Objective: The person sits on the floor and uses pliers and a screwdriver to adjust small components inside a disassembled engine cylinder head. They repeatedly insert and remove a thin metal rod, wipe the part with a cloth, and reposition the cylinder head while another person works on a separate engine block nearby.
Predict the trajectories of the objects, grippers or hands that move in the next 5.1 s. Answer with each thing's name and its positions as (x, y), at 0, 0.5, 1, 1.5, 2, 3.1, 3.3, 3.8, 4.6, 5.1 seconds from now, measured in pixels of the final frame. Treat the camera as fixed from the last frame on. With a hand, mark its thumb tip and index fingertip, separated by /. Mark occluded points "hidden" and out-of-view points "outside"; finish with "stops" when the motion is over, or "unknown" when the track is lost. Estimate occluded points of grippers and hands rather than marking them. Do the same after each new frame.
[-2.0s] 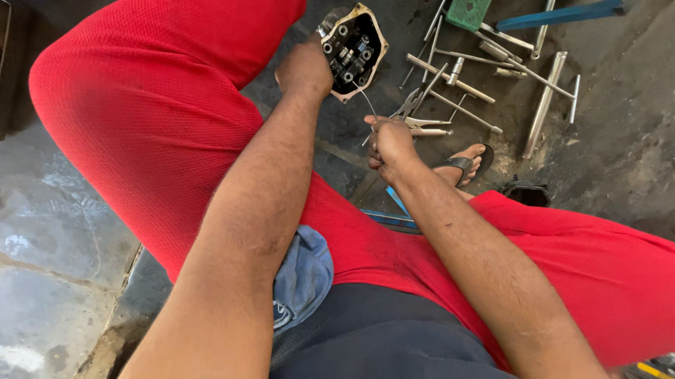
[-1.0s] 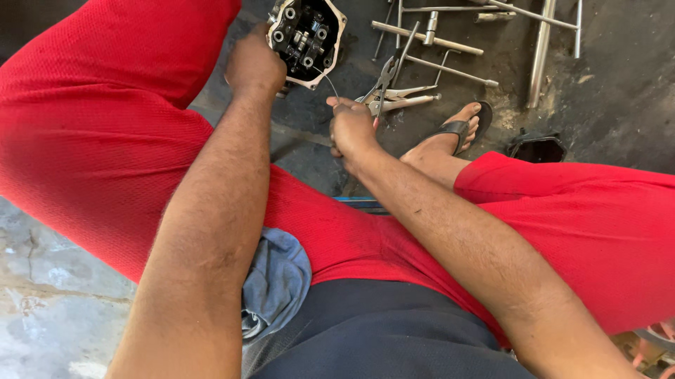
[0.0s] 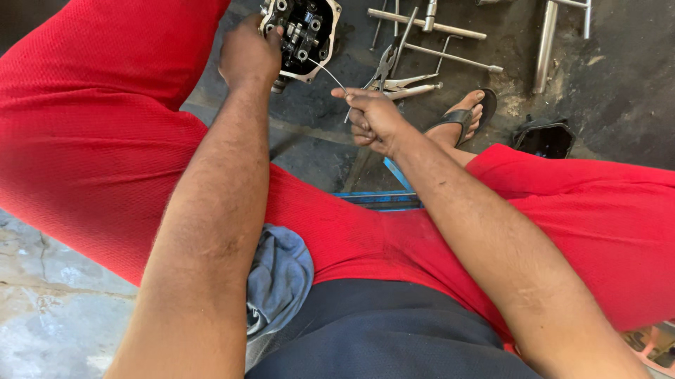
engine cylinder head: (302, 34) (303, 29) (302, 26) (302, 25) (299, 20) (308, 12) (308, 14) (308, 15) (296, 11) (296, 11)
thin bent metal rod: (337, 83) hidden hidden hidden hidden (370, 112) (372, 105) (344, 100) (315, 52) (305, 58)
left hand: (279, 30)/(265, 20) outside outside (268, 1)/outside outside outside outside outside (274, 11)/outside (350, 93)/(363, 101)
right hand: (348, 97)/(332, 95) (301, 57)/(296, 67) (301, 54)/(299, 63) (311, 57)/(307, 62) (365, 89)/(360, 92) (308, 44)/(305, 63) (313, 51)/(311, 66) (327, 70)/(323, 65) (319, 59)/(317, 63) (306, 43)/(297, 52)

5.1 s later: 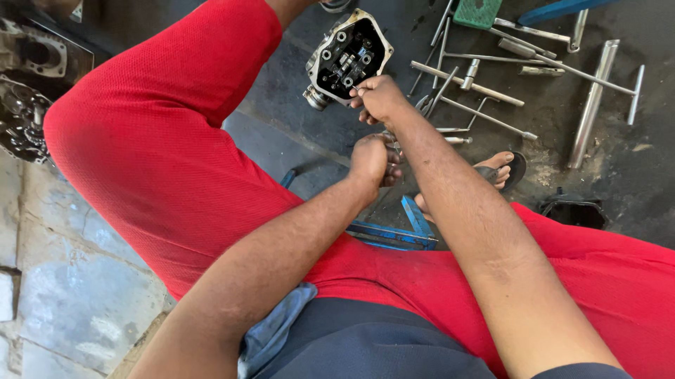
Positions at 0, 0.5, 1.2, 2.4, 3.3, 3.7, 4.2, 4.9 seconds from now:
thin bent metal rod: (351, 98) (381, 120) (385, 114) (384, 108) (383, 112) (384, 115) (390, 131) (424, 163)
red-handled pliers: (421, 106) (417, 114) (406, 114) (398, 98) (388, 99) (384, 101) (384, 108) (431, 142)
left hand: (384, 135)/(395, 144) (393, 128)/(402, 142) (405, 135)/(417, 146) (421, 128)/(419, 127) (404, 131)/(404, 140) (404, 134)/(399, 138) (331, 58)/(324, 48) outside/(329, 3)
right hand: (355, 86)/(346, 92) (399, 124)/(441, 114) (396, 122)/(410, 125) (406, 113)/(394, 104) (405, 114)/(400, 90) (396, 115)/(405, 101) (388, 133)/(402, 121) (432, 145)/(432, 140)

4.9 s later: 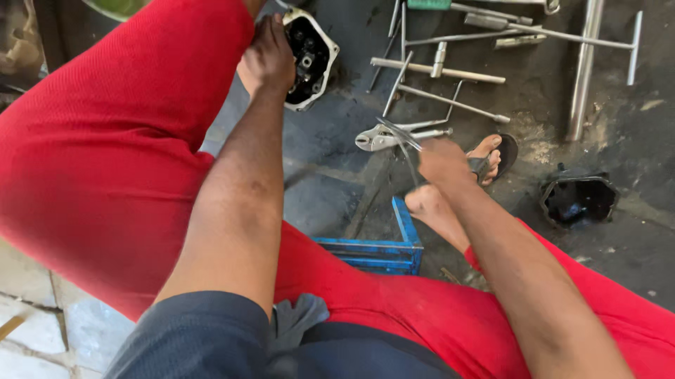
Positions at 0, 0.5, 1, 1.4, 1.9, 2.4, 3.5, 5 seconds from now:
thin bent metal rod: (407, 158) (389, 153) (342, 131) (337, 126) (335, 136) (365, 159) (369, 168) (366, 172)
red-handled pliers: (407, 138) (380, 126) (330, 116) (324, 110) (317, 112) (347, 133) (356, 148) (359, 153)
left hand: (276, 8)/(272, 14) (262, 11)/(261, 16) (247, 18)/(260, 25) (258, 34)/(272, 51) (258, 36)/(270, 52) (250, 29)/(255, 39) (296, 65)/(265, 42) (298, 56)/(272, 34)
right hand: (412, 139)/(412, 133) (406, 142)/(405, 133) (371, 135)/(379, 124) (371, 132)/(380, 123) (361, 133)/(365, 127) (384, 148)/(390, 141) (391, 155)/(392, 148) (387, 161)/(391, 153)

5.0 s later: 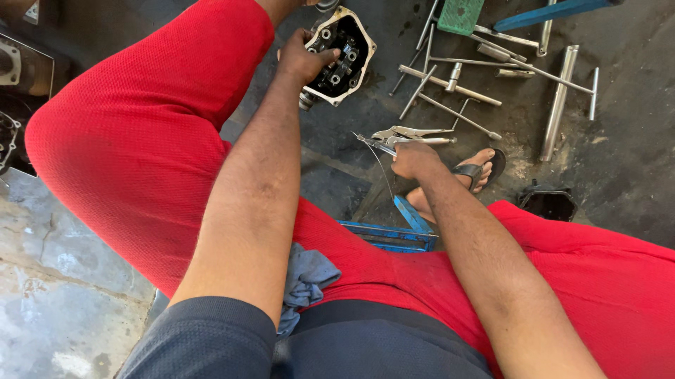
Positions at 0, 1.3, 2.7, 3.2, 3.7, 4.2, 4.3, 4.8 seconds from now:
engine cylinder head: (337, 56) (351, 78) (361, 76) stops
red-handled pliers: (384, 147) (395, 154) stops
blue cloth rag: (307, 281) (307, 281) (258, 245) (322, 84) (361, 135) hidden hidden hidden
left hand: (345, 49)/(318, 26) (334, 90)/(338, 90) (346, 320)/(352, 291) (346, 119)/(319, 121) (363, 111)/(372, 76) outside outside outside
right hand: (396, 162)/(397, 157) (416, 158)/(401, 152) (398, 143)/(392, 136) (409, 65)/(391, 76) (455, 154)/(445, 116) (384, 158)/(383, 149) (373, 158)/(375, 150) (378, 133)/(377, 124)

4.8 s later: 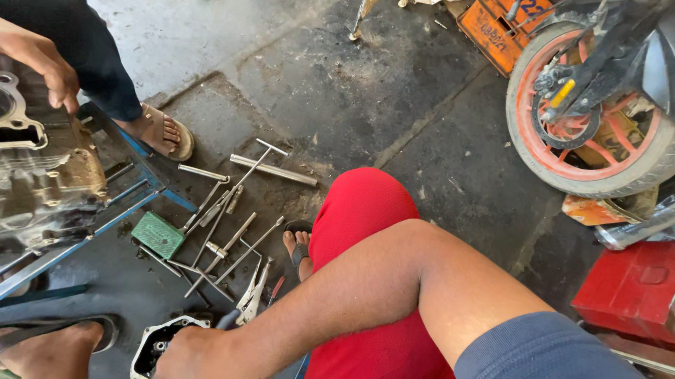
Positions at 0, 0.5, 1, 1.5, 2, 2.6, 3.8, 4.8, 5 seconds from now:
blue cloth rag: hidden hidden (240, 360) (252, 342) (288, 354) (308, 333) (255, 339) (277, 322) (272, 318)
left hand: (50, 335)/(57, 319) (112, 355)/(135, 336) outside/(188, 373) (176, 378)/(199, 370) outside outside/(309, 359) (253, 371)/(243, 355) (285, 351)/(283, 343) (285, 347)/(282, 339)
right hand: outside outside (102, 184)/(49, 109) (110, 110)/(124, 121) (65, 96)/(115, 113) (98, 49)/(119, 76) (148, 245)/(139, 229) (218, 244)/(194, 238) (217, 251)/(192, 243)

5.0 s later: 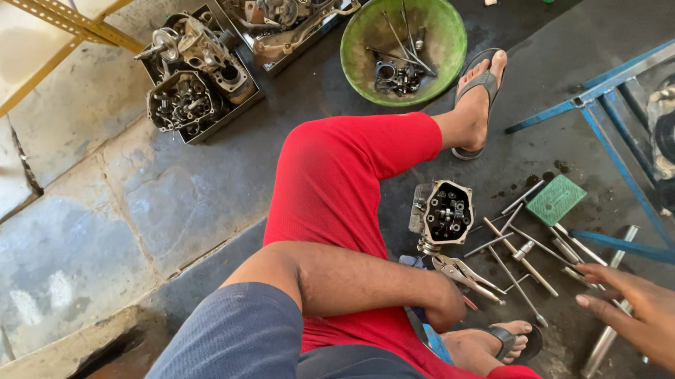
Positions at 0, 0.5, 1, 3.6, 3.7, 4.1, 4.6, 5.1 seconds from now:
engine cylinder head: (446, 213) (446, 213) (446, 213) (446, 213) (446, 213) (446, 213) (446, 213) (450, 226)
blue cloth rag: (413, 264) (414, 264) (413, 265) hidden hidden (427, 241) (323, 324) (334, 323)
left hand: (439, 328)/(438, 317) (442, 332)/(440, 320) (440, 333)/(437, 320) (449, 261)/(436, 259) (449, 262)/(436, 260) (438, 258)/(418, 246) (297, 355)/(283, 352) (498, 235)/(496, 214)
right hand: (581, 301)/(584, 266) (584, 303)/(591, 280) (583, 300)/(587, 281) (459, 263)/(464, 258) (456, 268)/(461, 263) (484, 317)/(492, 307) (479, 314)/(486, 298) (478, 308)/(486, 296)

